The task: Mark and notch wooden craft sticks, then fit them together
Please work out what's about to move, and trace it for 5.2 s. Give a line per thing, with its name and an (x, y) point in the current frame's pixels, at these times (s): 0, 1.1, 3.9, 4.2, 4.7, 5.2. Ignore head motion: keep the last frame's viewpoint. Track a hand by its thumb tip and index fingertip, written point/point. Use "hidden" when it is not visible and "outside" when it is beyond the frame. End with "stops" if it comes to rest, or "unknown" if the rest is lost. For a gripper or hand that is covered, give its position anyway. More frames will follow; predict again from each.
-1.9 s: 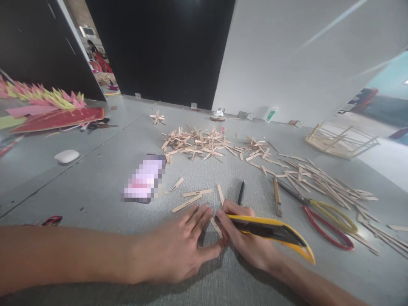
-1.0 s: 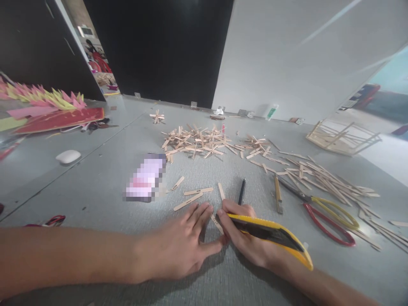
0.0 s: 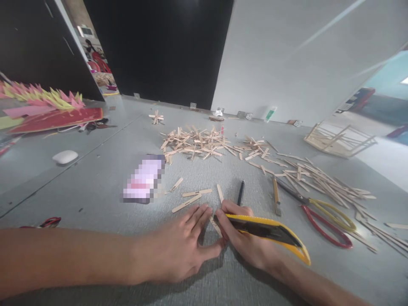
large yellow utility knife: (268, 231) (273, 241) (268, 243) (271, 243) (282, 240) (284, 221)
marked wooden craft stick: (217, 228) (216, 227) (209, 228) (197, 214) (216, 217) (213, 216)
left hand: (202, 264)/(223, 241) (204, 260)/(222, 241) (204, 261)/(210, 250) (202, 247)/(217, 232) (207, 246)/(212, 241) (196, 230)/(212, 234)
right hand: (219, 212)/(227, 229) (219, 214)/(229, 233) (229, 218)/(235, 234) (227, 216)/(239, 232) (227, 214)/(238, 235) (229, 202)/(236, 225)

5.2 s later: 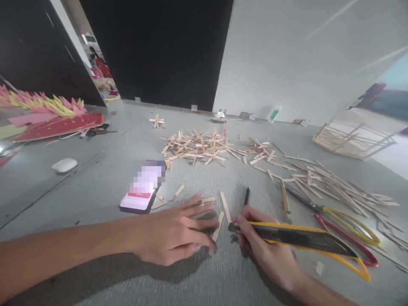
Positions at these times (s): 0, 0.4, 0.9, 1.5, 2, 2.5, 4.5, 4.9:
large yellow utility knife: (298, 239) (300, 247) (294, 249) (288, 250) (285, 250) (279, 249) (281, 258) (285, 260)
marked wooden craft stick: (217, 230) (223, 233) (221, 234) (224, 237) stops
left hand: (199, 247)/(216, 251) (205, 259)/(225, 255) (210, 269)/(228, 256) (214, 276)/(232, 252) (214, 276)/(231, 252) (221, 288)/(240, 256) (214, 276)/(240, 249) (213, 276)/(238, 250)

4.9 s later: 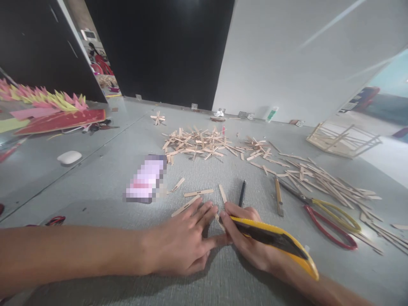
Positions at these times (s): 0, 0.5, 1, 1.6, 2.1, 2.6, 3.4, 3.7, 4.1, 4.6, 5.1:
left hand: (211, 256)/(234, 233) (212, 257)/(238, 232) (211, 257)/(238, 232) (212, 256)/(236, 232) (212, 259)/(237, 232) (213, 255)/(238, 229) (216, 268)/(236, 233) (215, 266)/(235, 235) (216, 270)/(238, 234) stops

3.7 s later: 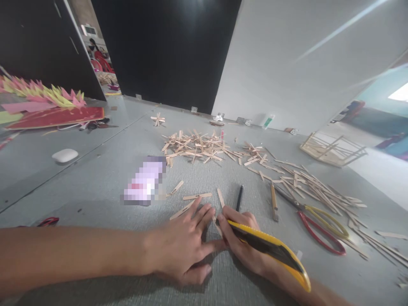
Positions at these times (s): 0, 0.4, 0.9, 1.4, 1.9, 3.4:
large yellow utility knife: (269, 247) (277, 242) (269, 238) (269, 237) (268, 241) (279, 266)
left hand: (213, 271)/(233, 239) (214, 275)/(236, 239) (214, 278)/(235, 238) (214, 277)/(235, 240) (214, 272)/(232, 240) (210, 259)/(228, 239)

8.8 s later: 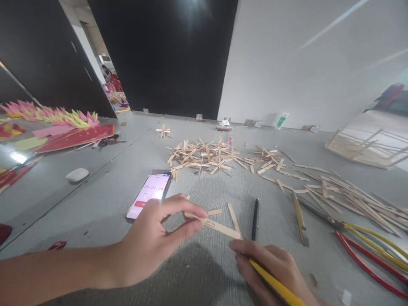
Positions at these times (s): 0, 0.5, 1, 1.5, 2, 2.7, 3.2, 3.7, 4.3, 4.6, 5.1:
large yellow utility knife: (275, 284) (311, 256) (337, 236) stops
marked wooden craft stick: (212, 224) (204, 252) (205, 246) (206, 246) (207, 251) (208, 252) (209, 251) (207, 249) (208, 247) (209, 246) (209, 243)
slim yellow craft knife: (300, 218) (300, 218) (300, 218) (282, 186) (264, 212) (231, 262) (243, 270) (248, 274) (221, 270) (230, 255) (232, 254)
left hand: (199, 220)/(206, 221) (199, 242)/(203, 244) (203, 241)/(195, 253) (204, 241)/(192, 254) (203, 244)/(190, 260) (202, 243)/(192, 258) (202, 243)/(191, 257) (202, 245)/(191, 259) (202, 244)/(191, 255) (205, 243)/(192, 253) (211, 245)/(195, 252)

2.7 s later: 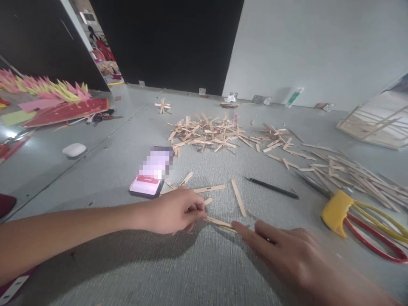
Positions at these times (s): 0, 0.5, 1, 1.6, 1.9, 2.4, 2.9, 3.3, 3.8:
marked wooden craft stick: (212, 221) (212, 220) (211, 218) (211, 217) (213, 216) (213, 213) (214, 214) (215, 211) (215, 211)
slim yellow craft knife: (236, 229) (248, 237) (252, 239) (225, 236) (234, 224) (236, 223) (240, 221) (232, 217) (232, 217)
left hand: (206, 214)/(196, 226) (205, 214)/(196, 225) (206, 215)/(196, 227) (206, 215)/(195, 224) (209, 213)/(196, 222) (215, 216)/(199, 221) (215, 218)/(200, 227) (216, 217)/(201, 223) (218, 217)/(202, 223)
right hand: (274, 244)/(235, 226) (271, 252)/(235, 227) (264, 246)/(232, 227) (254, 257)/(227, 232) (263, 237)/(229, 219) (263, 233)/(232, 217) (261, 230)/(243, 226) (253, 214)/(244, 221) (251, 215)/(244, 220)

